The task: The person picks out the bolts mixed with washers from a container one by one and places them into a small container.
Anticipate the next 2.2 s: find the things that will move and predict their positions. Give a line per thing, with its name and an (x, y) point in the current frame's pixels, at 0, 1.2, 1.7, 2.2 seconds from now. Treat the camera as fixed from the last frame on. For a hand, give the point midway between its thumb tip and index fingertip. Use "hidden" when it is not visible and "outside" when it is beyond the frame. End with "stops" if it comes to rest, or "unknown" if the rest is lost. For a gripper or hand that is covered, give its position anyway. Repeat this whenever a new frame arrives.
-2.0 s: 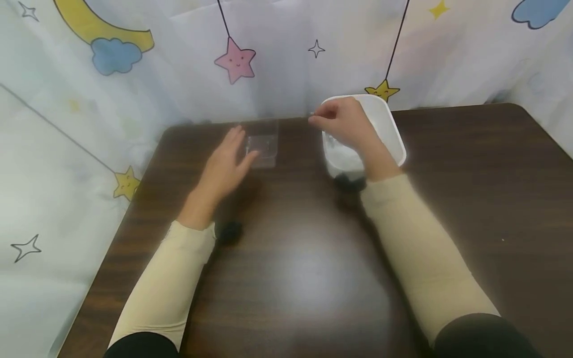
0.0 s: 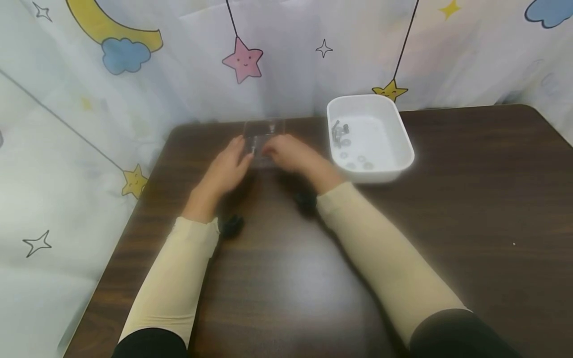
right hand: (266, 154) (266, 154) (273, 139) (290, 120)

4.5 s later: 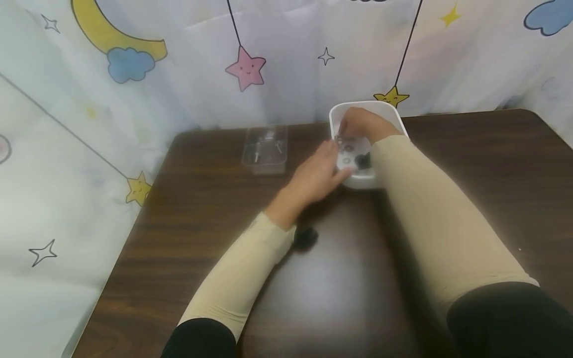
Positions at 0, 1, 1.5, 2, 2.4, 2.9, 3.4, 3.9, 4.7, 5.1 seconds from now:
small silver bolt: hidden hidden (348, 137) (349, 134) (346, 128) (338, 122) (321, 119) (301, 121) (270, 146) (268, 155)
right hand: (345, 135) (346, 134) (353, 133) (352, 130) (351, 126) (342, 122) (326, 117) (305, 121) (272, 150) (271, 159)

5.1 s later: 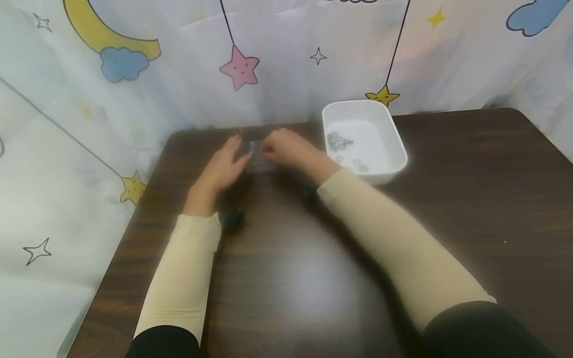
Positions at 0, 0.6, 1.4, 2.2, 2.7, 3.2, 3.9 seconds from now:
right hand: (265, 157) (265, 159) (265, 160) (265, 160) (265, 159) (268, 145) unknown

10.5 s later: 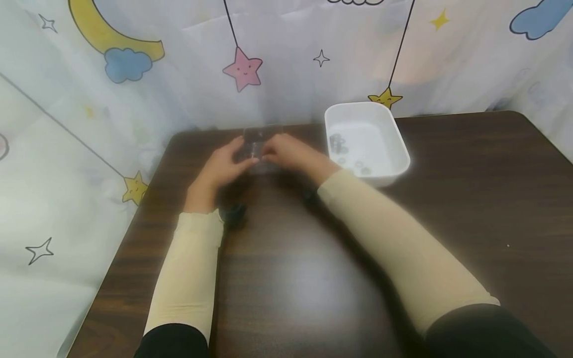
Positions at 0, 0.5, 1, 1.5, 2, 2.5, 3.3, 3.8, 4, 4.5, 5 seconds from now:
right hand: (264, 160) (263, 159) (263, 160) (264, 154) (283, 122) (322, 111) (345, 142) unknown

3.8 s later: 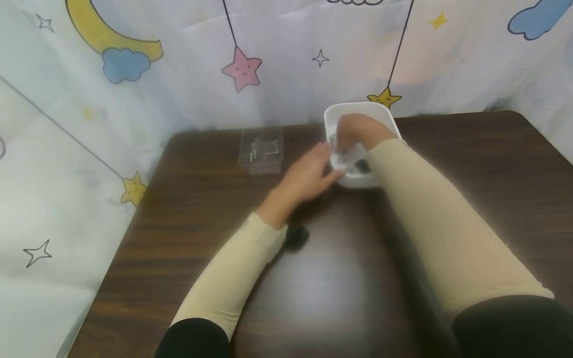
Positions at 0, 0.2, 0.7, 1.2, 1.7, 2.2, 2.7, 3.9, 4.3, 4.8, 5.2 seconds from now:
small silver bolt: hidden hidden hidden hidden hidden hidden hidden (344, 143) (342, 133) (334, 117) (322, 106)

